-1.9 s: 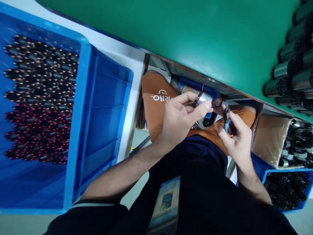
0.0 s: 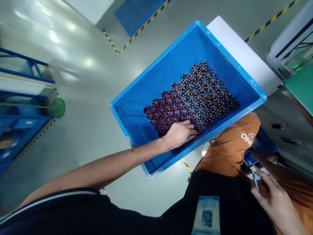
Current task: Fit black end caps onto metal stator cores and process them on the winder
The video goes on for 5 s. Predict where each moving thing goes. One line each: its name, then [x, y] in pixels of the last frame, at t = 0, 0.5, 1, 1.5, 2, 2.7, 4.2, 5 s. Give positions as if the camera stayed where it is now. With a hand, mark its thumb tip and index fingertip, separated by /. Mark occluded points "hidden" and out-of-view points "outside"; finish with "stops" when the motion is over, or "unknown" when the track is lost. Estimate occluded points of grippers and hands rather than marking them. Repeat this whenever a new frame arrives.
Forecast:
cutting pliers with light blue handles: [255, 176] [272, 182] outside outside stops
left hand: [196, 134]/[195, 134] [193, 133]/[193, 131] [242, 197]/[256, 199] outside outside outside outside outside
right hand: [254, 182]/[253, 169] [265, 199]/[278, 170] outside outside outside outside outside outside

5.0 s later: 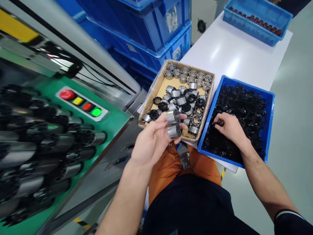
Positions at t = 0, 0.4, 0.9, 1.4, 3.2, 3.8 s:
metal stator core: [173, 117] [190, 129] [186, 124] [188, 125] hidden hidden
metal stator core: [174, 131] [189, 139] [187, 136] hidden hidden [167, 113]
black plastic end cap: hidden [209, 124] [191, 122] [193, 124] hidden hidden
black plastic end cap: hidden [222, 125] [208, 132] [209, 132] hidden hidden
left hand: [173, 120]/[179, 118] [188, 118]/[195, 128] [186, 117]/[193, 108] [189, 118]/[196, 114] unknown
right hand: [217, 125]/[215, 124] [209, 121]/[206, 117] [190, 135]/[189, 120] [190, 136]/[190, 119] [216, 112]/[220, 95] [225, 117]/[223, 111]

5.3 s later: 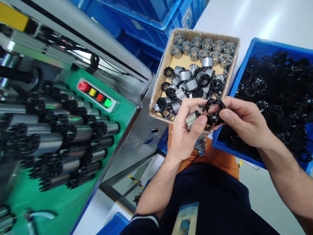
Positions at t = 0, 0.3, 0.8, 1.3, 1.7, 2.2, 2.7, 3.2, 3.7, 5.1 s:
metal stator core: [194, 120] [191, 117] [196, 115] [202, 115] [200, 118] [180, 113] [199, 114] [200, 115] [200, 118] hidden
black plastic end cap: [213, 119] [209, 114] [205, 116] [210, 112] [208, 117] hidden hidden hidden [193, 118] hidden
black plastic end cap: [215, 106] [219, 108] [222, 111] [227, 106] [225, 111] [220, 108] [212, 113] [207, 114] [208, 117] hidden
left hand: [205, 117]/[204, 103] [197, 115]/[196, 107] [194, 106]/[202, 97] [203, 114]/[211, 98] [195, 109]/[210, 100] [161, 104]/[188, 107] [193, 103]/[205, 105] [196, 106]/[209, 100] [216, 121]/[211, 101] [203, 66]/[212, 80]
right hand: [213, 118]/[207, 117] [211, 128]/[216, 119] [203, 134]/[208, 117] [207, 127]/[211, 108] [202, 131]/[210, 111] [215, 124]/[215, 108] [205, 134]/[217, 115] [204, 133]/[207, 103] [208, 127]/[207, 106] [236, 92]/[232, 78]

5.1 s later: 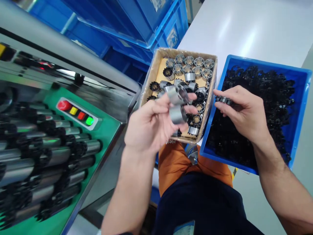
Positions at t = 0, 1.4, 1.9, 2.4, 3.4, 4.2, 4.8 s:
metal stator core: [177, 95] hidden [182, 128] [184, 122] [186, 125] [168, 98] [157, 80]
metal stator core: [178, 115] hidden [180, 141] [180, 138] [183, 141] [180, 144] [178, 145]
black plastic end cap: [223, 101] [190, 127] [184, 127] hidden hidden hidden hidden
black plastic end cap: hidden [205, 127] [207, 125] [195, 114] [189, 124] hidden hidden
right hand: [214, 104]/[209, 93] [186, 139]/[187, 120] [190, 138]/[194, 107] [195, 122]/[190, 108] [189, 139]/[185, 120] [225, 113]/[223, 102] [242, 99]/[237, 94]

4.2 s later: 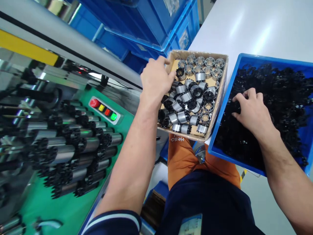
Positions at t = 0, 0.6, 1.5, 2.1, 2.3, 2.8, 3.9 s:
metal stator core: [178, 94] [170, 79] stops
metal stator core: [190, 140] [188, 141] [197, 132] [196, 131] [198, 132] [181, 123] [191, 127]
black plastic end cap: hidden [253, 97] [208, 130] [202, 131] [203, 131] hidden hidden
black plastic end cap: hidden hidden hidden hidden hidden [204, 124] [196, 126]
left hand: [178, 73]/[170, 65] [190, 135]/[194, 135] [194, 126]/[203, 126] [192, 120]/[204, 111] [195, 123]/[205, 110] [172, 114]/[186, 105] [188, 123]/[200, 117]
right hand: [234, 113]/[233, 101] [253, 99]/[247, 93] [202, 128]/[202, 121] [204, 125]/[196, 129] [204, 124]/[195, 126] [197, 136]/[201, 123] [193, 143]/[193, 126]

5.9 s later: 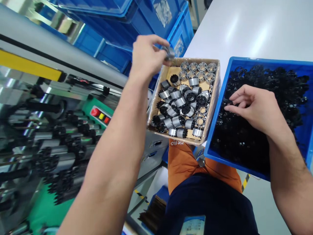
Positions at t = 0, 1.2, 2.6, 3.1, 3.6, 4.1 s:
metal stator core: hidden [193, 129] [189, 128] [188, 127] [164, 73] hidden
black plastic end cap: [229, 103] [199, 128] hidden hidden [159, 75] hidden
black plastic end cap: hidden hidden [199, 127] [191, 127] hidden hidden
right hand: [222, 109]/[227, 102] [199, 124]/[195, 128] [194, 141]/[197, 126] [194, 141]/[190, 125] [221, 108]/[220, 100] [227, 117]/[224, 108]

